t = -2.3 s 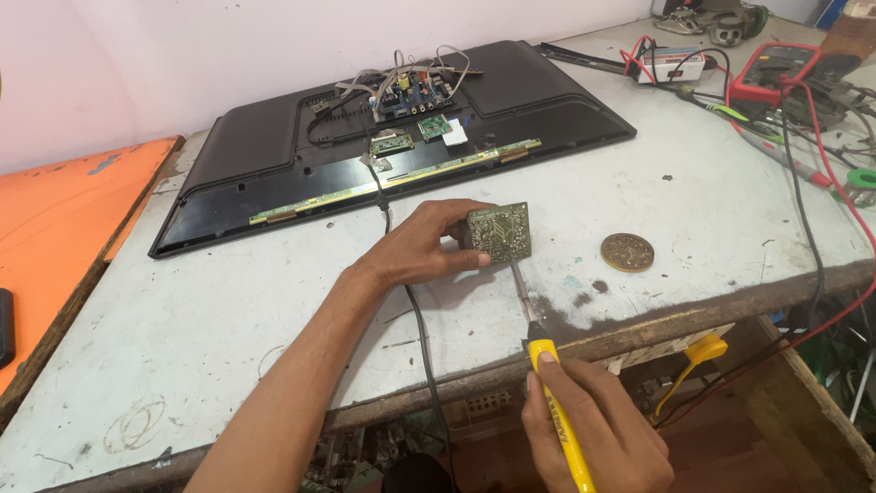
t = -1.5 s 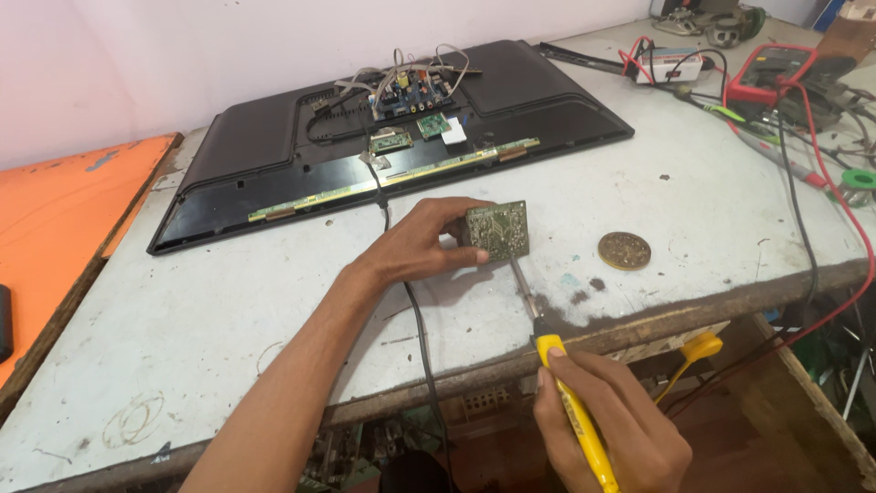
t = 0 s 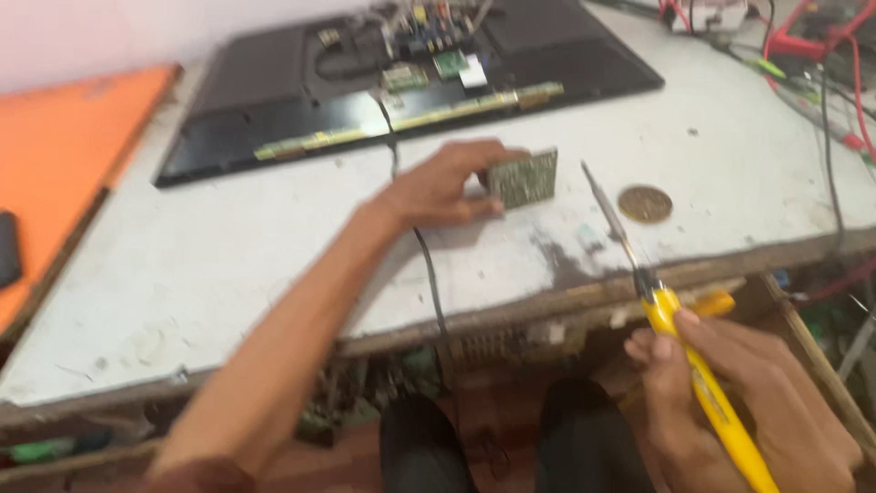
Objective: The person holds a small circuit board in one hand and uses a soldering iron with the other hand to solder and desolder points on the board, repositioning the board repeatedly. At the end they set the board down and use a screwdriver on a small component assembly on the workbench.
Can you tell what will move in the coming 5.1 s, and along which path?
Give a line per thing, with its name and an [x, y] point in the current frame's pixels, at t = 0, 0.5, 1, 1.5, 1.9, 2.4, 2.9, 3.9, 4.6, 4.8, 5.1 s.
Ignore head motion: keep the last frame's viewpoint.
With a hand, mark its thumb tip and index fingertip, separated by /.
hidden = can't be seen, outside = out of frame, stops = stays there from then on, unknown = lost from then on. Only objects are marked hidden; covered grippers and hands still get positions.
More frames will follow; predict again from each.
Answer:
small green circuit board: [523, 179] [520, 183] [520, 183] [520, 182] [520, 183] [520, 183] [520, 183] [527, 151] [519, 178] stops
yellow soldering iron: [664, 312] [624, 360] [582, 312] [578, 305] [581, 302] [581, 301] [583, 300] [659, 314] [614, 334] [588, 309] [586, 296]
left hand: [504, 213]/[528, 152] [502, 217]/[531, 160] [500, 217]/[533, 150] [501, 215]/[532, 148] [501, 214]/[532, 152] [500, 215]/[531, 152] [499, 215]/[529, 154] [511, 198]/[540, 133] [501, 204]/[525, 151] stops
right hand: [655, 318]/[678, 300] [622, 386]/[636, 373] [577, 329]/[593, 315] [574, 322]/[590, 306] [583, 316]/[596, 304] [584, 319]/[595, 303] [590, 314]/[599, 303] [661, 334]/[686, 324] [610, 353]/[626, 340] [588, 324]/[602, 313] [587, 315]/[598, 300]

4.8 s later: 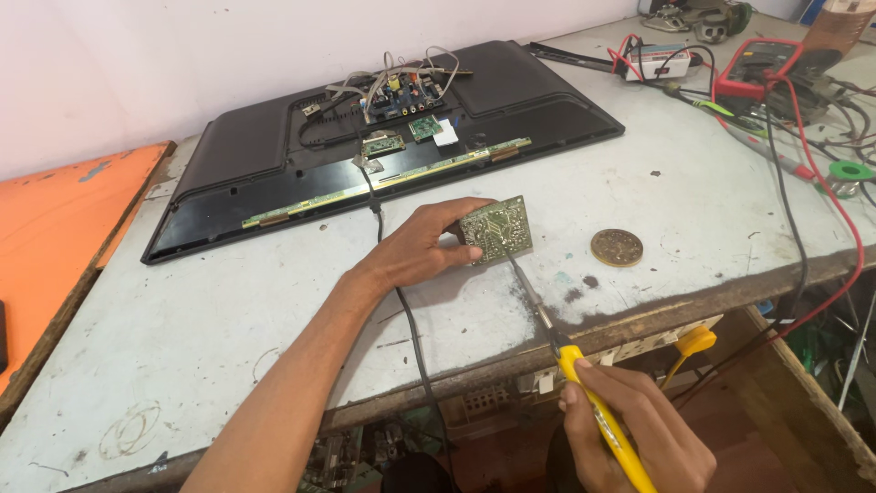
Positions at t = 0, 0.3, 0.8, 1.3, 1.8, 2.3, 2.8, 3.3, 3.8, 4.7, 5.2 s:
yellow soldering iron: [572, 360] [568, 347] [569, 345] [575, 341] [576, 341] [585, 336] [594, 330] [593, 330] [648, 354] [583, 355] [576, 350]
right hand: [574, 376]/[586, 364] [572, 367]/[580, 351] [570, 362]/[578, 347] [582, 357]/[589, 338] [580, 361]/[588, 342] [594, 359]/[598, 339] [612, 350]/[613, 331] [612, 359]/[616, 342] [659, 381]/[667, 356] [590, 373]/[594, 358] [576, 371]/[584, 358]

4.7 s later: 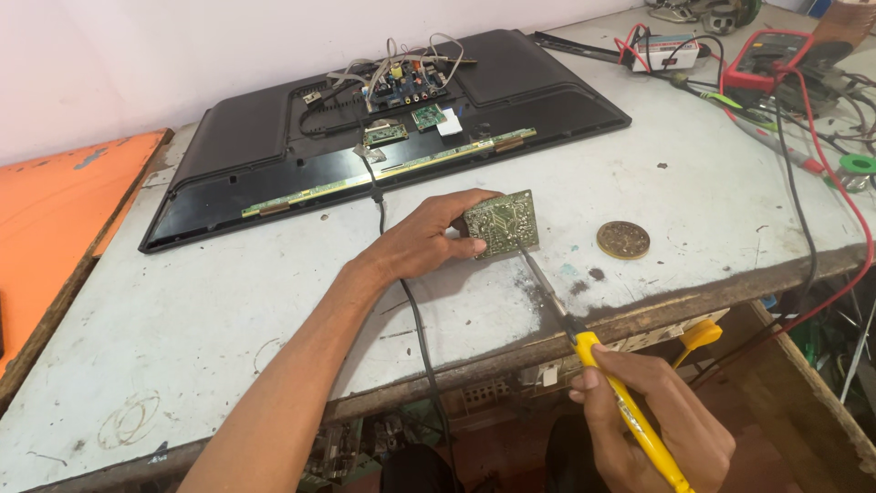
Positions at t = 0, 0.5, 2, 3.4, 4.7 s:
small green circuit board: [502, 225] [501, 224] [508, 179] [500, 228] [502, 232]
yellow soldering iron: [589, 348] [582, 343] [616, 344] [598, 346] [620, 333]
left hand: [485, 251]/[506, 203] [486, 251]/[506, 205] [500, 231]/[518, 157] [483, 253]/[510, 201] [486, 255]/[515, 207]
right hand: [596, 366]/[601, 351] [582, 363]/[590, 351] [619, 365]/[632, 350] [606, 363]/[607, 351] [634, 362]/[634, 338]

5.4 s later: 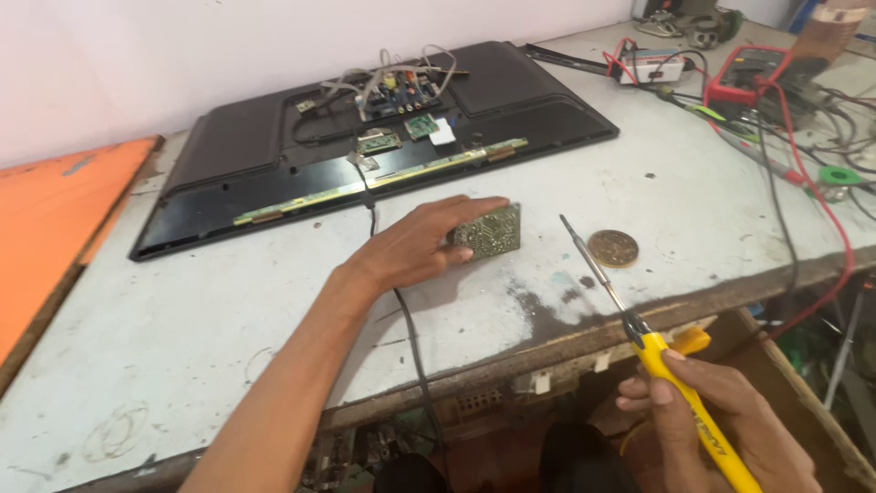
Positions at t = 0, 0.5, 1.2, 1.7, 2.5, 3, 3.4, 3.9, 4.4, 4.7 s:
small green circuit board: [489, 231] [491, 240] [491, 241] [491, 241] [490, 239] [481, 205] [477, 229] [473, 231] [457, 238] [453, 237]
yellow soldering iron: [653, 349] [604, 346] [611, 334] [616, 330] [611, 332] [676, 340] [739, 326] outside outside outside
left hand: [477, 259]/[507, 195] [476, 266]/[508, 210] [476, 267]/[507, 213] [475, 267]/[505, 213] [476, 265]/[504, 211] [474, 249]/[496, 189] [462, 256]/[486, 202] [467, 254]/[484, 204] [449, 259]/[463, 218] [448, 260]/[456, 209]
right hand: [661, 368]/[666, 350] [618, 367]/[614, 350] [621, 363]/[620, 340] [637, 353]/[631, 333] [630, 360]/[627, 339] [675, 351]/[669, 319] [784, 354]/[799, 338] outside outside outside

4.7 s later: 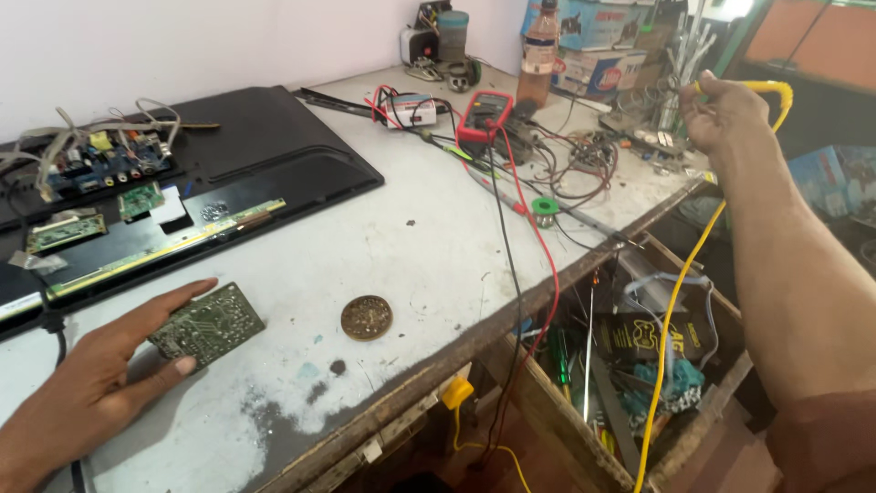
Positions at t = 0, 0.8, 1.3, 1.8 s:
small green circuit board: [208, 329] [212, 328] [251, 351] [253, 358]
green and yellow screwdriver: hidden hidden [628, 369] [438, 419]
left hand: [201, 360]/[209, 291] [202, 362]/[216, 294] [230, 393]/[252, 319] [231, 386]/[263, 331]
right hand: [701, 47]/[705, 57] [551, 355]/[536, 347] [561, 360]/[571, 337] [467, 448]/[464, 421]

